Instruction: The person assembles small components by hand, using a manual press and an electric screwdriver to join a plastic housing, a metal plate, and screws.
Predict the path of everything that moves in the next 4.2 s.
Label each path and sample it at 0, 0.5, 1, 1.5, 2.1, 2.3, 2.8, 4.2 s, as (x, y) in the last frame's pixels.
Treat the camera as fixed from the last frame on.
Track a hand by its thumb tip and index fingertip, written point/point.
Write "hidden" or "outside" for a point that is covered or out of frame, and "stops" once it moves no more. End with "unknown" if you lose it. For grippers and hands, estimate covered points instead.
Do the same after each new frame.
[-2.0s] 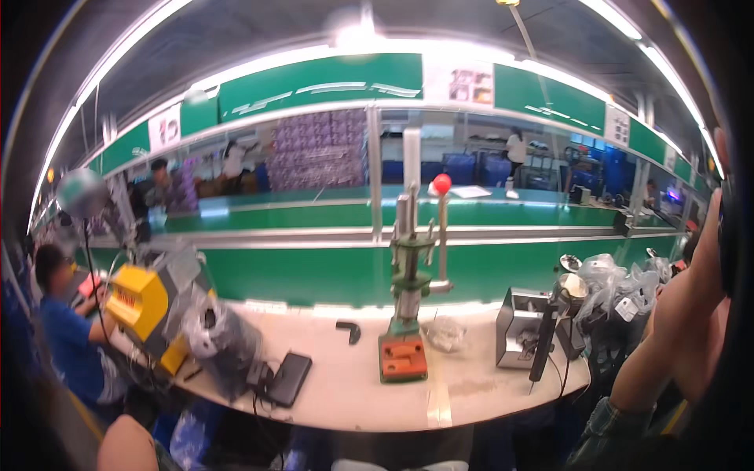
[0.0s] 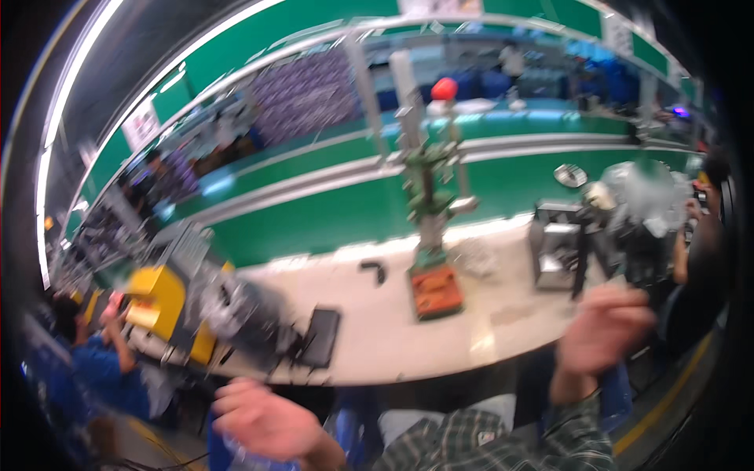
black plastic housing with metal plate: hidden hidden hidden hidden hidden hidden (329, 377) (433, 288)
left hand: (300, 390)/(309, 380) (412, 319)/(409, 320) (402, 345)/(399, 341) (271, 372)/(268, 373) (313, 439)/(307, 437) (308, 445)/(305, 445) (336, 384)/(337, 385) (429, 321)/(428, 300)
right hand: (612, 361)/(636, 320) (598, 276)/(605, 270) (498, 331)/(500, 320) (494, 335)/(494, 331) (498, 332)/(498, 329) (493, 336)/(492, 332) (475, 339)/(472, 329) (454, 303)/(452, 288)

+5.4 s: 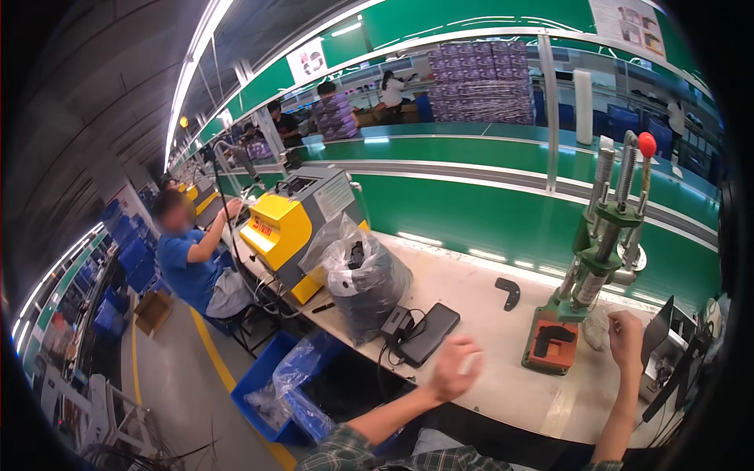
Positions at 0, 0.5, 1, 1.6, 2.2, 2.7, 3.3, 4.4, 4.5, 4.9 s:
small round black part: hidden hidden hidden hidden (544, 390) (578, 367) (571, 358) hidden hidden hidden
left hand: (477, 354)/(475, 344) (357, 264)/(359, 261) (364, 265)/(358, 263) (355, 257)/(352, 256) (541, 388)/(536, 393) (526, 343)/(527, 336) (534, 351)/(538, 339) (534, 354)/(547, 337) stops
right hand: (612, 326)/(610, 323) (592, 345)/(591, 343) (586, 350)/(587, 348) (589, 346)/(591, 340) (549, 401)/(550, 390) (581, 372)/(580, 370) (578, 358)/(577, 356) (602, 353)/(603, 349) (613, 346)/(613, 342) (599, 330)/(598, 330)

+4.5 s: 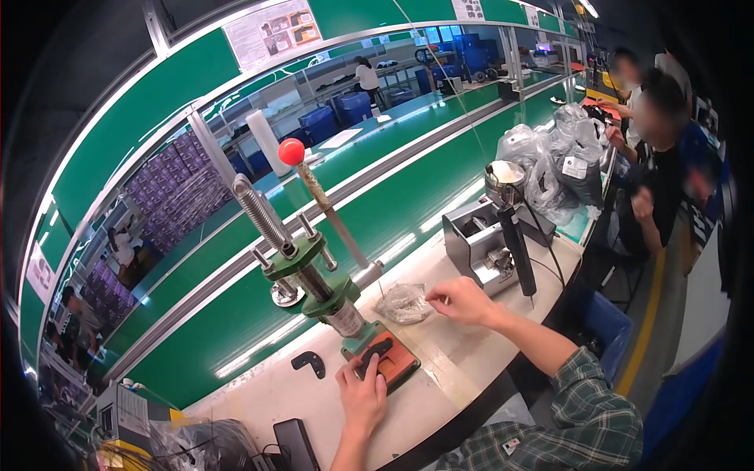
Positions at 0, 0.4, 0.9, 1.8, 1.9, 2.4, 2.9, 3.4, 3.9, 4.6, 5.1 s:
black plastic housing with metal plate: (373, 353) (374, 354) (370, 359) (373, 358) (372, 362) (389, 345) (375, 354) stops
left hand: (381, 378)/(375, 358) (380, 378)/(369, 357) (374, 382)/(362, 371) (390, 385)/(373, 361) (393, 384)/(377, 361) (399, 373)/(381, 353) (389, 377)/(374, 359) (392, 377)/(378, 358) (391, 377)/(377, 359) (391, 377)/(377, 357) (386, 374)/(371, 359)
right hand: (432, 305)/(429, 302) (411, 303)/(410, 304) (406, 301)/(404, 299) (381, 350)/(377, 344) (380, 353)/(376, 347) (393, 331)/(389, 327) (379, 343)/(374, 338) (380, 348)/(372, 344) (382, 350)/(374, 346) (390, 349)/(380, 346) (437, 312)/(420, 313)

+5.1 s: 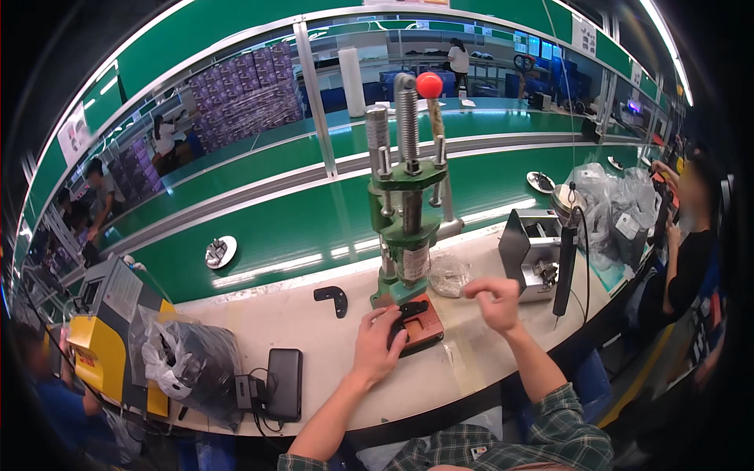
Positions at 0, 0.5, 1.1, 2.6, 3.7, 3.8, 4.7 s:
press lever with red knob: (439, 144) (441, 155) (450, 152) (467, 162) stops
left hand: (408, 335)/(399, 315) (405, 318)/(395, 307) stops
right hand: (480, 294)/(466, 288) (423, 85)/(426, 85) (430, 64)/(423, 74) (457, 71)/(450, 102) (453, 70)/(445, 100) stops

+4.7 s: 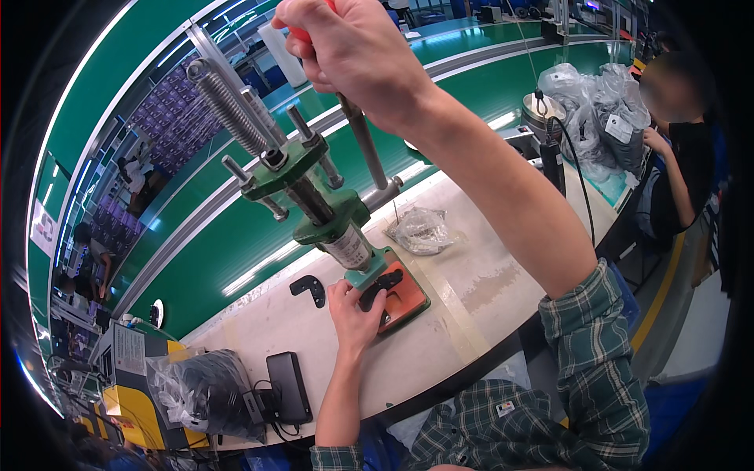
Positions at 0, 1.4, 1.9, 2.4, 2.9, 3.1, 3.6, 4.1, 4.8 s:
press lever with red knob: (355, 115) (354, 113) (352, 116) (368, 152) (416, 258) (435, 255) (426, 253) (431, 234) (351, 101)
left hand: (381, 293)/(372, 280) (382, 293)/(373, 278) (384, 293)/(373, 282) (387, 292)/(374, 283) (387, 291)/(376, 282) (388, 290)/(377, 281) (383, 292)/(370, 283) (393, 285)/(381, 275) (393, 284)/(379, 274)
right hand: (287, 11)/(299, 50) (287, 15)/(301, 51) (289, 16)/(301, 53) (367, 25)/(344, 48) (508, 338)/(513, 333) (484, 333)/(491, 338) (456, 332)/(461, 325) (454, 305)/(456, 305) (284, 11)/(297, 34)

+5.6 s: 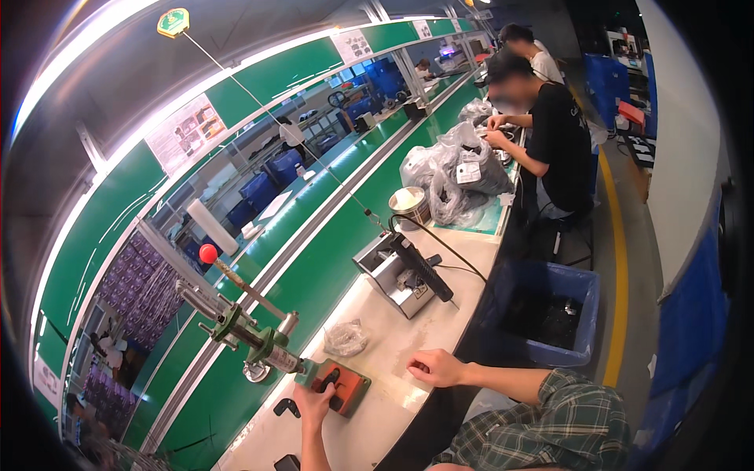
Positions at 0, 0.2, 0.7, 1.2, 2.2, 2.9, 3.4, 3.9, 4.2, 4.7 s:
black plastic housing with metal plate: (326, 382) (330, 385) (348, 427) (406, 366) stops
black electric screwdriver: (422, 267) (422, 267) (422, 267) (422, 267) (394, 239) (384, 248) (395, 247) (411, 272) (388, 306) (376, 317)
left hand: (333, 382)/(319, 379) (339, 387)/(325, 384) (357, 424)/(342, 420) (417, 366)/(399, 360) (423, 382)/(412, 372) stops
right hand: (411, 370)/(411, 367) (415, 376)/(416, 373) (418, 375)/(419, 373) (439, 283)/(442, 274) (385, 228)/(391, 233) (376, 247)/(383, 243) (387, 242)/(390, 240) (423, 255)/(414, 259) (388, 304)/(387, 302) (376, 315)/(379, 313)

